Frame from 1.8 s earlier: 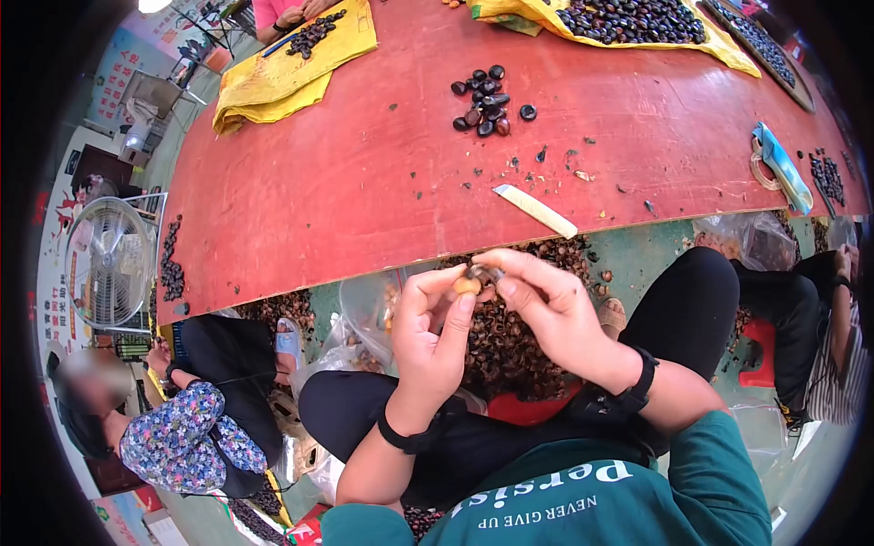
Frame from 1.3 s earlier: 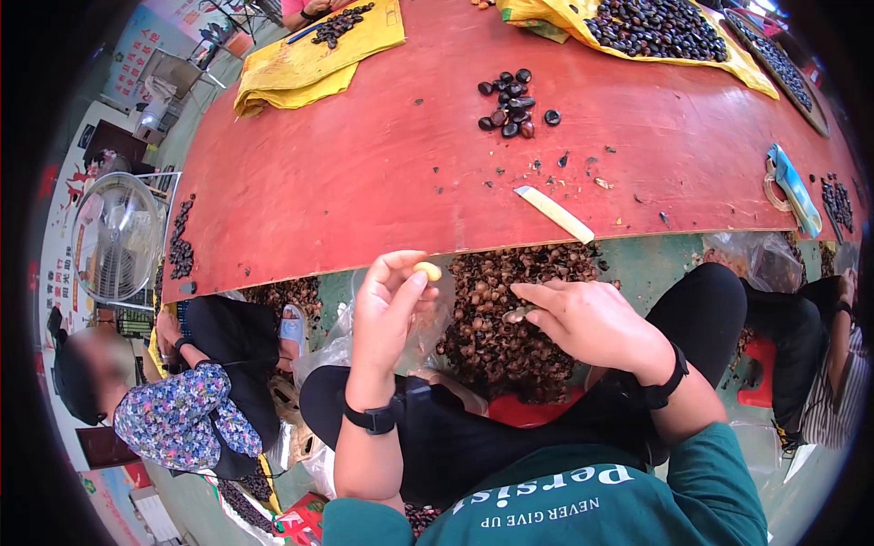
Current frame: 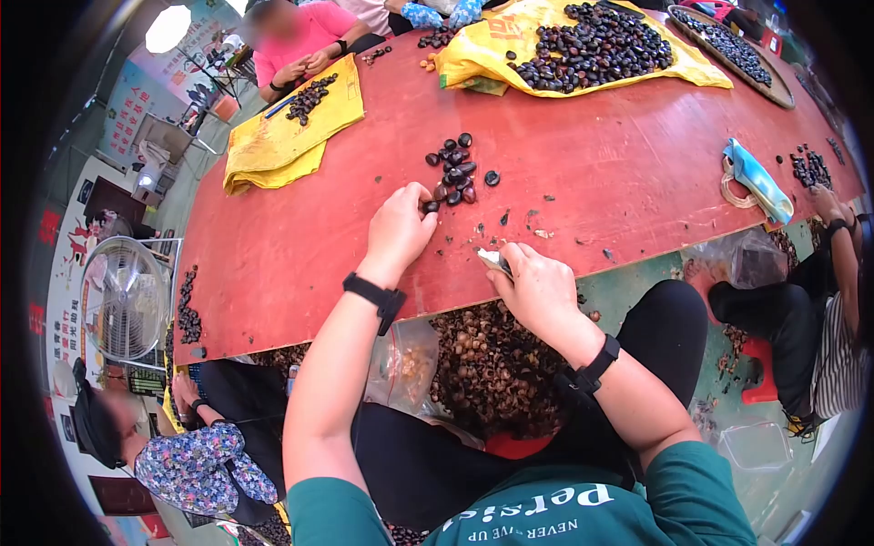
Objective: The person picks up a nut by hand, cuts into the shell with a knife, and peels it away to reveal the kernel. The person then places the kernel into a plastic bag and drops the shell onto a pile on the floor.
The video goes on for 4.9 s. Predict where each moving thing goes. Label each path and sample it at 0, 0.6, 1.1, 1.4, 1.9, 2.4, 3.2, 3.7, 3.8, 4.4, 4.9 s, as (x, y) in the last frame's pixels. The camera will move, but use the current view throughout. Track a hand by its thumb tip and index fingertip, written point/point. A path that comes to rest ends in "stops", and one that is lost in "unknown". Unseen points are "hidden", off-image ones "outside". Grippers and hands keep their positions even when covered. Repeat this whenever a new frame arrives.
dark round nut: (430, 207) (437, 268) (435, 267) (435, 267) (429, 261) (420, 319) (426, 333) (422, 347) (422, 350) (410, 331) (420, 337)
knife with cream handle: (508, 270) (477, 278) (475, 285) (473, 286) (476, 286) (485, 286) stops
small dark metal peeling blade: hidden hidden hidden hidden hidden (447, 330) (446, 335) (445, 348) (446, 349) (490, 342) (444, 340)
left hand: (433, 213)/(424, 198) (440, 276)/(438, 259) (437, 274)/(436, 259) (437, 272)/(436, 258) (433, 265)/(428, 251) (426, 330)/(414, 300) (436, 340)/(421, 326) (440, 353)/(413, 338) (441, 355)/(414, 342) (404, 336)/(409, 313) (425, 346)/(415, 321)
right hand: (496, 274)/(511, 264) (472, 279)/(469, 267) (472, 287)/(466, 270) (474, 288)/(467, 270) (475, 290)/(471, 271) (459, 341)/(436, 303) (452, 343)/(430, 315) (451, 361)/(427, 332) (453, 359)/(427, 335) (460, 358)/(477, 358) (456, 346)/(433, 313)

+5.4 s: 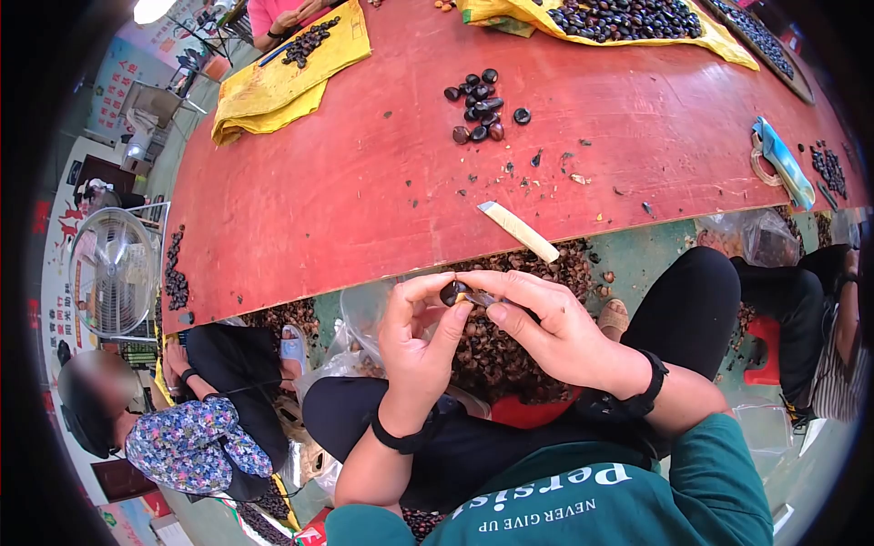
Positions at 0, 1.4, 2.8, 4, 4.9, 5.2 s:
left hand: (466, 308)/(444, 278) (462, 303)/(441, 277) (461, 295)/(442, 275) (451, 293)/(447, 269) (469, 304)/(449, 281) (468, 304)/(447, 282)

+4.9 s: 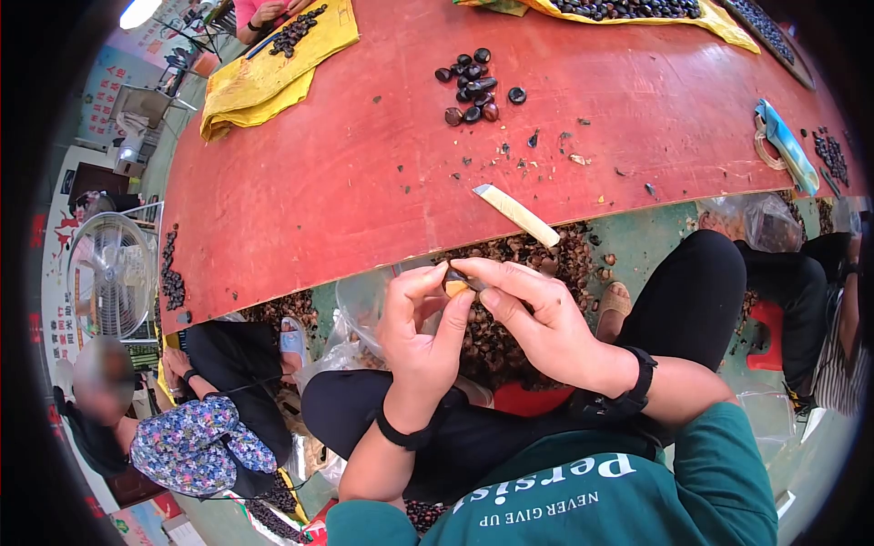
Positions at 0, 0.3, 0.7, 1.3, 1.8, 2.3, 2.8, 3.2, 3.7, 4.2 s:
dark round nut: (456, 283) (452, 286) (483, 308) (454, 275) (454, 284) (453, 281) (464, 280) (458, 277) (473, 305) (478, 315)
small dark metal peeling blade: (479, 287) (478, 292) (477, 289) (474, 285) (476, 290) (473, 285) (485, 268) (497, 276) (513, 286) (516, 293)
left hand: (466, 294)/(443, 270) (464, 294)/(441, 272) (488, 326)/(477, 292) (457, 289)/(442, 257) (462, 296)/(440, 280) (456, 291)/(442, 273) (454, 290)/(452, 263) (449, 286)/(439, 258) (482, 320)/(461, 296) (484, 328)/(471, 302)
right hand: (485, 299)/(460, 262) (489, 299)/(459, 266) (515, 248)/(488, 226) (484, 295)/(458, 251) (484, 297)/(456, 265) (483, 292)/(456, 259) (496, 277)/(468, 253) (478, 294)/(470, 267) (492, 297)/(488, 284) (498, 311)/(495, 299)

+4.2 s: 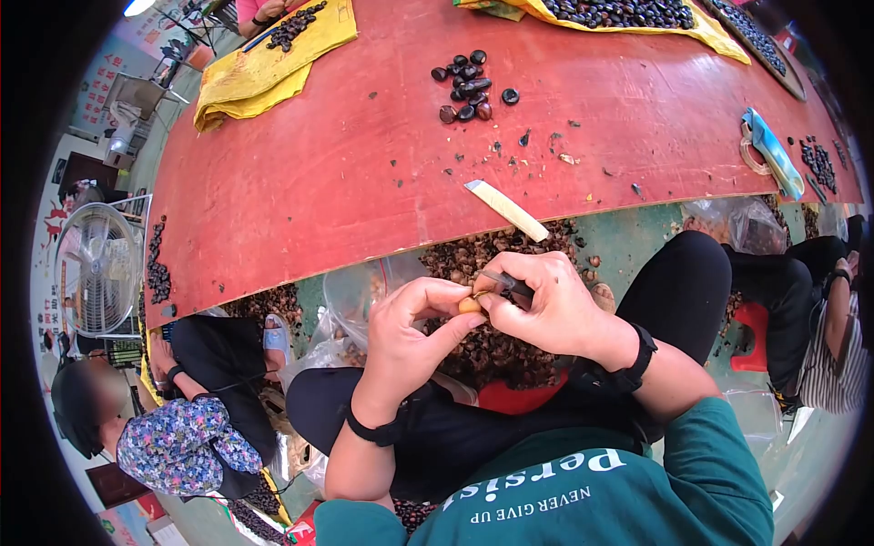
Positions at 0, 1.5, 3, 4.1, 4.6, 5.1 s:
reddish-brown round nut: (448, 113) (449, 112) (444, 199) (434, 236) (436, 254) (435, 253)
knife with cream handle: (508, 210) (518, 204) (489, 220) (504, 204) stops
small dark metal peeling blade: (508, 284) hidden hidden (485, 243) (465, 262) (463, 258)
left hand: (476, 318)/(463, 293) (452, 123)/(437, 104) (437, 209)/(439, 190) (440, 255)/(419, 219) (446, 273)/(425, 242) (443, 273)/(416, 240)
right hand: (490, 300)/(487, 290) (512, 213)/(531, 203) (486, 220)/(475, 198) (490, 252)/(465, 203) (475, 272)/(444, 232) (473, 273)/(443, 235)

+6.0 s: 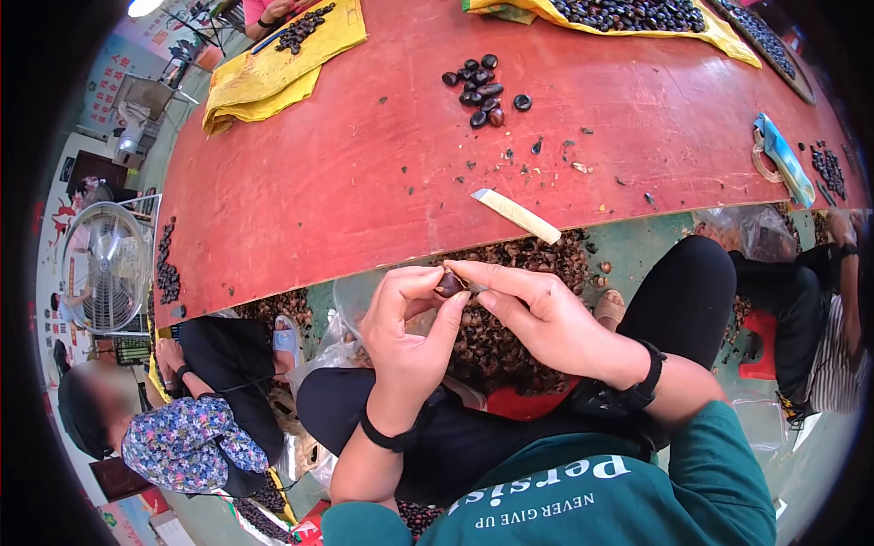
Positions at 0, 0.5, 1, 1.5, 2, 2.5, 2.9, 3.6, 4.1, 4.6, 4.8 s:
reddish-brown round nut: (449, 284) (445, 281) (446, 287) (450, 294) (466, 293) (458, 299) (447, 282) (451, 287) (465, 282) (445, 270) (436, 274)
small dark metal peeling blade: (478, 289) (478, 286) (474, 287) (529, 282) (513, 291) (551, 252) (473, 287) (476, 289) hidden hidden hidden
left hand: (458, 296)/(439, 275) (464, 291)/(431, 270) (461, 292)/(437, 279) (438, 300)/(443, 275) (474, 304)/(456, 276) (442, 295)/(458, 278) (424, 281)/(441, 262) (457, 294)/(441, 259) (466, 299)/(458, 268) (450, 284)/(443, 260) (445, 286)/(434, 257)
right hand: (481, 299)/(453, 264) (477, 298)/(452, 261) (481, 298)/(455, 265) (490, 296)/(481, 283) (487, 306)/(488, 286) (524, 256)/(526, 253) (488, 296)/(465, 249) (487, 298)/(457, 263) (487, 285)/(468, 263) (485, 296)/(462, 259) (479, 305)/(457, 272)

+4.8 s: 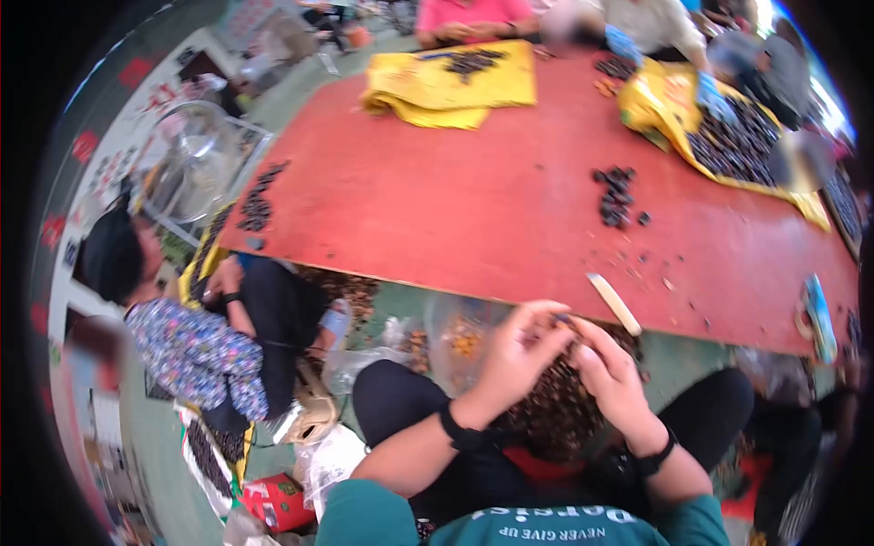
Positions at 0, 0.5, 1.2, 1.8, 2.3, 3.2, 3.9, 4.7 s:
reddish-brown round nut: (560, 321) (563, 328) (562, 333) (576, 381) (559, 326) (561, 334) (570, 327) (584, 346)
small dark metal peeling blade: hidden (584, 347) (581, 348) (583, 344) (585, 340) (579, 345) (601, 329) (604, 349)
left hand: (563, 332)/(562, 308) (568, 345)/(561, 315) (569, 347)/(559, 326) (571, 392)/(572, 379) (563, 340)/(556, 312) (565, 347)/(552, 327) (569, 333)/(566, 312) (584, 351)/(582, 328)
right hand: (580, 355)/(571, 326) (586, 361)/(580, 317) (580, 359)/(574, 323) (601, 333)/(597, 302) (590, 350)/(587, 310) (582, 354)/(577, 322) (611, 332)/(596, 327) (599, 352)/(607, 343)

